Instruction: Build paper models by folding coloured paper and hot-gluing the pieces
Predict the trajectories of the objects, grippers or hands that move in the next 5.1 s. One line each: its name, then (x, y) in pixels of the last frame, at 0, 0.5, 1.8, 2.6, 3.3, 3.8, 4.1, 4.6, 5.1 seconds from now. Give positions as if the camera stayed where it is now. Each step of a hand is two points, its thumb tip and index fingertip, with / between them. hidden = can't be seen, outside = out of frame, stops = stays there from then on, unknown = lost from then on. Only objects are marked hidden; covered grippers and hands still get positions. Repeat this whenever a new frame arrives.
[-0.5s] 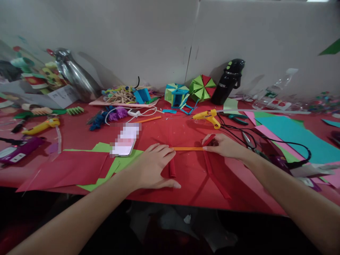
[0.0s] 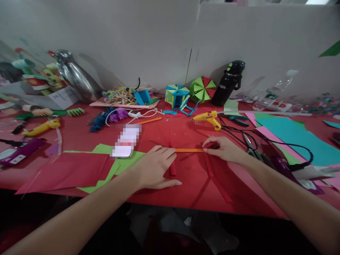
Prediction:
yellow hot glue gun: (209, 118) (209, 118) (209, 118) (209, 118) (209, 118) (209, 118) (245, 113) (196, 154) (193, 156)
left hand: (182, 185)/(178, 157) (182, 187)/(181, 158) (187, 187)/(188, 159) (187, 186)/(186, 159) (186, 188)/(186, 158) (183, 194)/(184, 151) (181, 193)/(184, 151) (181, 193)/(184, 148) (178, 188)/(184, 149)
right hand: (204, 150)/(203, 149) (203, 149)/(203, 149) (198, 148)/(202, 149) (217, 155)/(211, 153) (214, 154)/(207, 151) (209, 123)/(212, 120) (233, 121)/(235, 127) (201, 173)/(189, 164) (198, 175)/(190, 172)

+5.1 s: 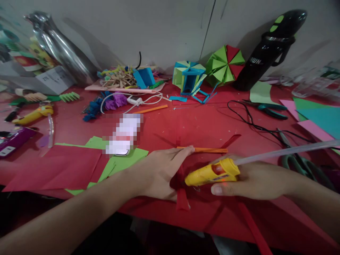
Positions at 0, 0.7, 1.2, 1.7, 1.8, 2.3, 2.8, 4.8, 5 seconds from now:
yellow hot glue gun: (215, 172) (215, 174) (220, 177) (280, 176) (286, 180) (301, 183) (303, 184) (255, 124) (255, 124)
left hand: (185, 202)/(195, 150) (182, 198)/(195, 151) (184, 200)/(196, 151) (189, 205)/(197, 150) stops
right hand: (216, 191)/(202, 182) (216, 194)/(202, 184) (221, 196)/(207, 186) (269, 192)/(248, 173) (276, 198)/(254, 180) (278, 196)/(273, 193) (277, 195)/(280, 196) unknown

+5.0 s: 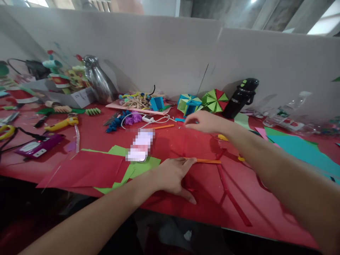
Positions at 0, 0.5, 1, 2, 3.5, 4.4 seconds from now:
folded orange paper stick: (163, 127) (157, 130) (211, 166) (203, 186) (214, 187) (208, 188)
left hand: (197, 207)/(198, 159) (196, 205)/(198, 161) (197, 205)/(198, 158) (187, 193)/(198, 158) (198, 185)/(198, 159) (195, 173)/(200, 160)
right hand: (187, 127)/(185, 128) (165, 129)/(162, 128) (220, 168)/(211, 166) (220, 186)/(201, 188) (246, 201)/(241, 195) (234, 189)/(233, 194)

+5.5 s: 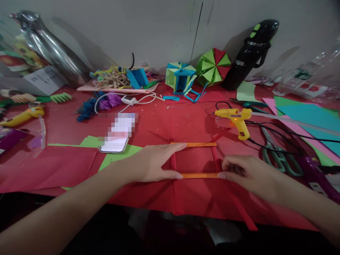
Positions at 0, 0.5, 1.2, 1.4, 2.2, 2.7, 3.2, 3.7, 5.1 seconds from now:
folded orange paper stick: (199, 175) (198, 175) (200, 176) (200, 175) (201, 174) (201, 175) (197, 175) (185, 175) (181, 174)
right hand: (218, 173)/(228, 177) (215, 171)/(228, 174) (239, 198)/(219, 189) (237, 193)/(219, 189) (239, 182)/(221, 176) (224, 175)/(221, 176) (225, 174)/(222, 175) (203, 177)/(187, 178) (192, 176)/(182, 177)

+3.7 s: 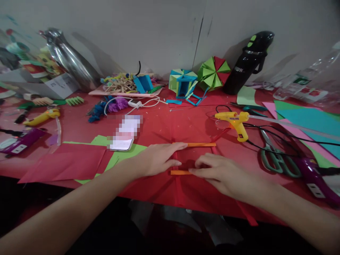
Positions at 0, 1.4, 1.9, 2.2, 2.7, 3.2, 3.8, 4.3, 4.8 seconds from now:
folded orange paper stick: (186, 172) (182, 171) (182, 172) (182, 173) (192, 173) (203, 172) stops
left hand: (180, 163)/(187, 146) (179, 163)/(187, 146) (180, 163)/(188, 146) (179, 163)/(188, 146) (184, 175)/(188, 145) (185, 176)/(188, 145) stops
right hand: (202, 174)/(187, 175) (192, 173)/(183, 174) (193, 172)/(184, 175) (195, 174)/(184, 178) (205, 176)/(184, 176) unknown

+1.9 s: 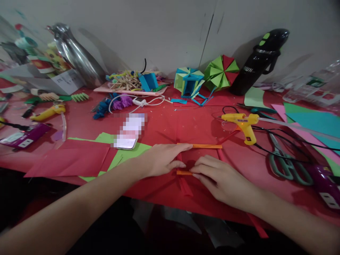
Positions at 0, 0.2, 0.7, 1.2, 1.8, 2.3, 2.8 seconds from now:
folded orange paper stick: (187, 173) (187, 174) (197, 174) (208, 175) stops
left hand: (184, 164)/(193, 146) (184, 164)/(193, 146) (189, 176)/(193, 146) (191, 178)/(193, 146) stops
right hand: (198, 174)/(189, 176) (200, 176)/(189, 179) (211, 179)/(189, 177) unknown

